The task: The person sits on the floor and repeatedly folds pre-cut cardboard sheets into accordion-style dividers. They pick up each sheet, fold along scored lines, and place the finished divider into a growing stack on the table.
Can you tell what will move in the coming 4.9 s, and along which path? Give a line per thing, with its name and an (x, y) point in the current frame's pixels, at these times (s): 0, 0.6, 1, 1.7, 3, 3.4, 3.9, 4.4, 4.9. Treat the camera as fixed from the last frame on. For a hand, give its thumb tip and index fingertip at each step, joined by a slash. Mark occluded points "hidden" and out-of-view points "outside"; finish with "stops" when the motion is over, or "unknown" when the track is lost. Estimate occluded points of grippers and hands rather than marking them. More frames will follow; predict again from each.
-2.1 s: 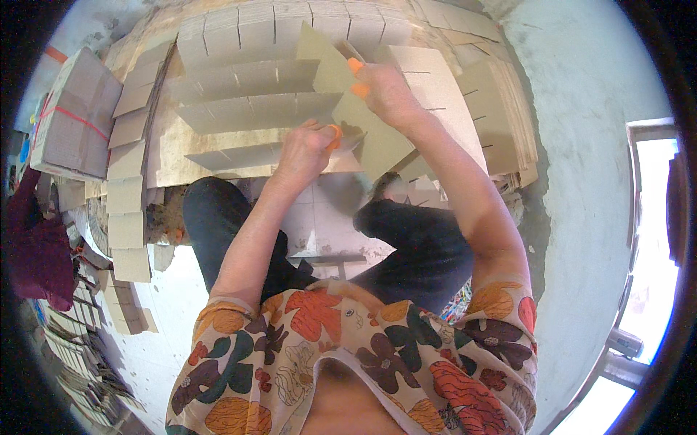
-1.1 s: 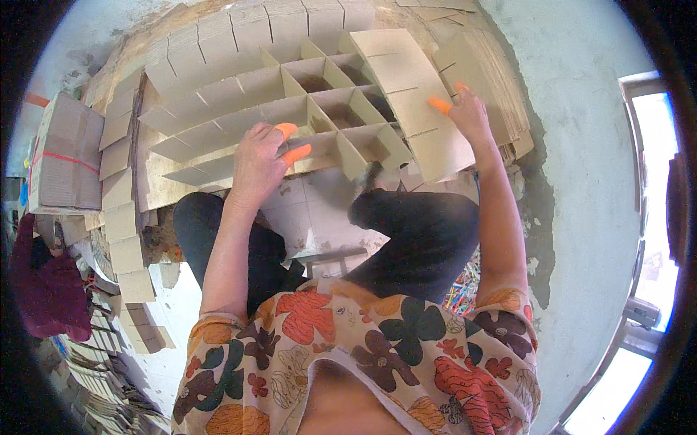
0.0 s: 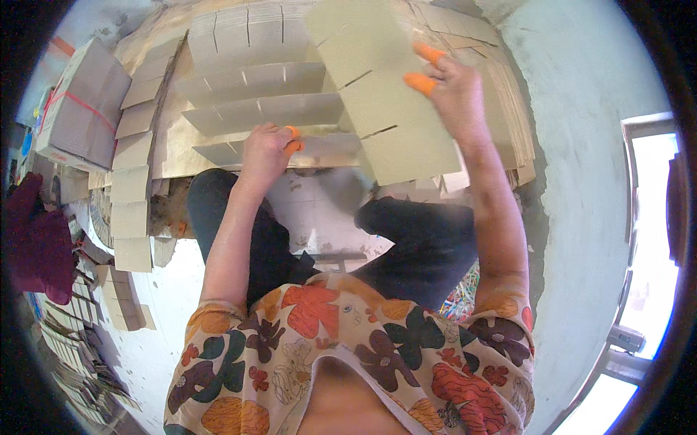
cardboard divider grid: (285, 112) (275, 111) (281, 110) (322, 111) (266, 113) (261, 110) (267, 106) (290, 106) (313, 111)
short slotted cardboard strip: (381, 87) (331, 88) (318, 102) (300, 91) stops
short slotted cardboard strip: hidden hidden hidden (442, 115) (290, 86) (288, 89) (282, 94) (276, 112) (279, 120)
left hand: (297, 147)/(294, 137) (304, 144)/(302, 135) (307, 145)/(303, 135) (306, 140)/(303, 134) (263, 142)/(261, 134) stops
right hand: (409, 77)/(416, 49) (344, 73)/(347, 53) (324, 92)/(326, 79) (461, 124)/(478, 118) (296, 88)/(304, 60) (294, 86)/(297, 61) (293, 97)/(294, 85) (296, 124)/(298, 112) (320, 141)/(322, 123)

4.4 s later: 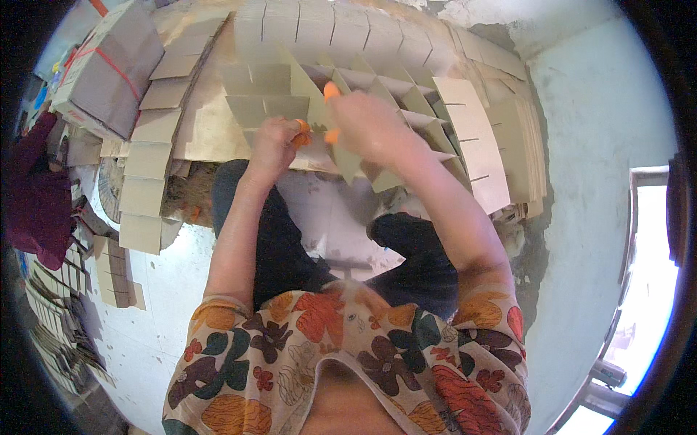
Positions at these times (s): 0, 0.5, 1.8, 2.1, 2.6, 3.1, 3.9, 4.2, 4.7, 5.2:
cardboard divider grid: (332, 111) (361, 120) (321, 121) (279, 120) (329, 128) (337, 126) (368, 122) (371, 123) (402, 109) (174, 21)
short slotted cardboard strip: hidden (479, 144) (417, 106) (310, 94) (289, 98) (281, 110) hidden hidden hidden hidden
small stack of slotted cardboard strips: (473, 141) (473, 141) (473, 141) (473, 141) (473, 141) (473, 141) (473, 141) (473, 141) (531, 149) (510, 144)
left hand: (303, 140)/(304, 131) (302, 140)/(301, 132) (259, 142)/(255, 126) (262, 140)/(261, 133) (266, 138)/(266, 130) (270, 134)/(268, 127) (294, 125)/(306, 68) (294, 114)/(302, 94) (271, 107)/(269, 95) (109, 122)/(101, 123)
right hand: (341, 131)/(344, 119) (358, 150)/(361, 133) (444, 84)/(454, 55) (315, 67)/(329, 35) (291, 71)/(295, 56) (278, 89)/(280, 83) (349, 84)/(373, 79) (429, 102)/(448, 72) (549, 151)/(548, 153) (531, 148)/(532, 154)

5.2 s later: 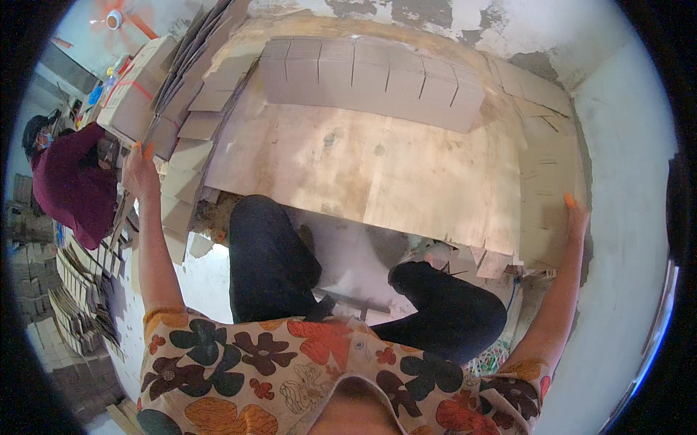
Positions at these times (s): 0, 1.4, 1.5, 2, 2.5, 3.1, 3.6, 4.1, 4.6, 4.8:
cardboard divider grid: (194, 67) (204, 127) stops
short slotted cardboard strip: hidden (521, 142) (531, 162) (565, 168) (517, 135) (498, 124) (482, 117) (482, 105) stops
long slotted cardboard strip: hidden hidden hidden (372, 96) (383, 102) (385, 136) (399, 158) (416, 155) stops
long slotted cardboard strip: hidden hidden hidden hidden hidden (389, 88) (389, 88) (370, 88) (371, 88) (375, 93)
left hand: (146, 147)/(140, 146) (432, 79)/(422, 68) (432, 89)/(425, 67) (420, 86)/(425, 74) (428, 100)/(432, 99) (455, 147)/(459, 145) (459, 169)/(455, 153) (424, 87)/(428, 75) (430, 85)/(435, 80) (432, 91)/(438, 88)
right hand: (570, 194)/(571, 201) (530, 180)/(539, 178) (544, 194)/(549, 198) (569, 199)/(575, 198) (526, 167)/(542, 157) (501, 160)/(522, 138) (477, 171)/(496, 142) stops

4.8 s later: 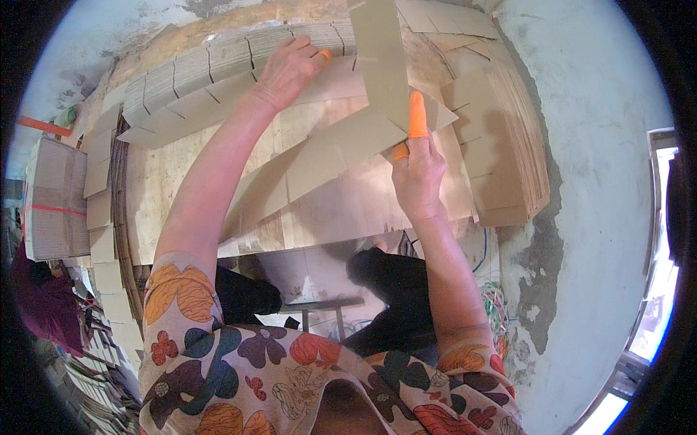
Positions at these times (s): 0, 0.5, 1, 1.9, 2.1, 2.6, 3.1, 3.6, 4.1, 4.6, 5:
short slotted cardboard strip: (382, 67) (381, 70) (383, 78) (375, 77) (380, 78) (380, 79) (381, 88) (393, 137) (398, 181) stops
long slotted cardboard strip: (316, 159) (313, 162) (314, 165) (311, 180) (314, 183) (321, 193) (318, 205) (317, 227) (321, 239) stops
long slotted cardboard strip: (240, 103) (250, 109) (289, 117) (298, 128) (301, 131) (304, 142) (301, 153) (291, 183) stops
long slotted cardboard strip: hidden hidden (227, 94) (226, 104) (227, 101) (228, 98) (236, 102) (259, 130) (265, 135) stops
left hand: (315, 66)/(320, 60) (327, 73)/(335, 66) (355, 93)/(343, 81) (303, 54)/(305, 49) (308, 56)/(308, 49) (314, 54)/(311, 49) (316, 62)/(313, 49) (324, 113)/(317, 99) (263, 164)/(249, 132) (234, 222)/(221, 198) (251, 238)/(236, 215)
right hand: (405, 148)/(413, 101) (399, 149)/(405, 115) (402, 152)/(404, 123) (403, 170)/(403, 135) (405, 172)/(406, 139) (410, 181)/(413, 147) (413, 187)/(414, 154) (432, 208)/(425, 180) (462, 194)/(470, 175) (487, 172)/(509, 158) (495, 162)/(507, 148)

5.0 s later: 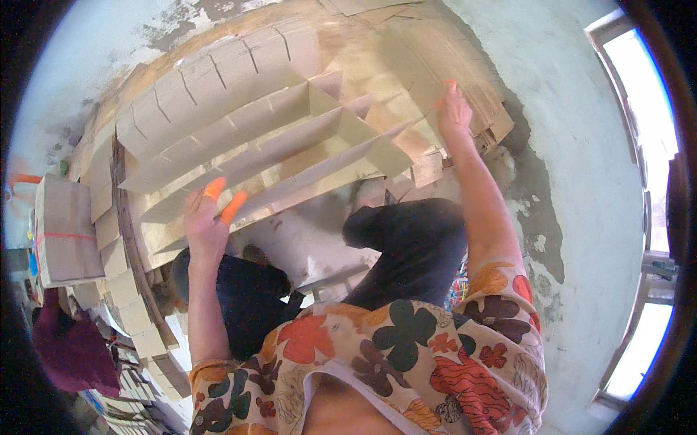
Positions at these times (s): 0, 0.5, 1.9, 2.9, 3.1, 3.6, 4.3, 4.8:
long slotted cardboard strip: (294, 185) (294, 185) (248, 210) (242, 206) (240, 207) (247, 196) (242, 194) (241, 198)
long slotted cardboard strip: (240, 125) (240, 125) (240, 125) (240, 125) (240, 125) (202, 146) (207, 136) (207, 136)
small stack of slotted cardboard strips: (425, 74) (410, 99) (360, 108) stops
short slotted cardboard strip: hidden hidden (300, 126) (289, 130) (287, 130) (286, 128) (288, 131) (289, 153)
left hand: (238, 202)/(222, 183) (285, 203)/(265, 181) (315, 172)/(308, 166) (311, 167)/(306, 161) (309, 164)/(301, 156) (238, 114)/(237, 107) (294, 156)/(280, 146) (293, 172)/(282, 168)
right hand: (442, 100)/(448, 84) (446, 89)/(454, 85) (354, 124)/(350, 107) (343, 141)/(331, 117) (343, 140)/(337, 126) (343, 142)/(343, 133) (347, 145)/(333, 119) (359, 137)/(356, 118)

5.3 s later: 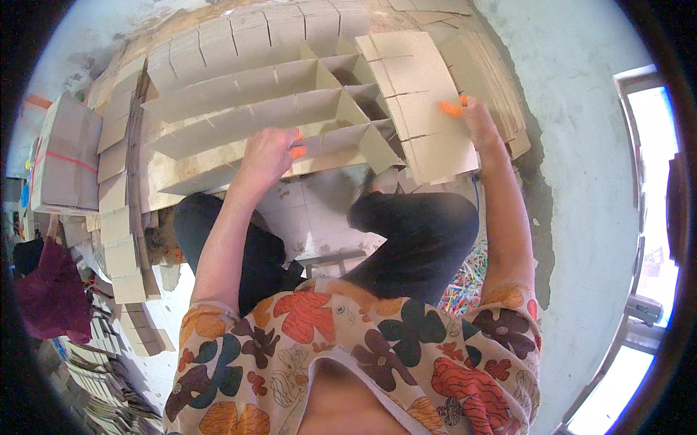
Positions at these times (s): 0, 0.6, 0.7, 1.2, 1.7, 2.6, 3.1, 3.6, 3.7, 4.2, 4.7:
long slotted cardboard strip: (267, 158) (258, 158) (258, 156) (253, 158) (248, 156) (264, 155) (264, 154) (255, 154) (247, 154) (250, 154) (252, 150)
short slotted cardboard strip: (425, 103) (384, 88) (361, 87) (334, 86) (316, 100) (310, 113) (310, 113) (310, 113) (310, 113) hidden hidden
short slotted cardboard strip: hidden hidden hidden hidden hidden (420, 105) (428, 105) (424, 74) (344, 82) (286, 91) (274, 103)
left hand: (306, 151)/(295, 142) (294, 150)/(290, 140) (296, 147)/(293, 140) (296, 145)/(293, 139) (293, 141)/(294, 138) (290, 146)/(276, 128) (292, 146)/(278, 130) (254, 154)/(242, 137) (249, 153)/(241, 142) (252, 151)/(248, 145) (253, 147)/(251, 143)
right hand: (446, 106)/(450, 105) (412, 69)/(419, 40) (380, 72)/(387, 40) (343, 64)/(340, 36) (315, 87)/(313, 76) (442, 105)/(452, 101) (453, 98)/(452, 101) (451, 59)/(465, 39) (365, 51)/(379, 17) (283, 63)/(285, 38) (271, 90)/(271, 77)

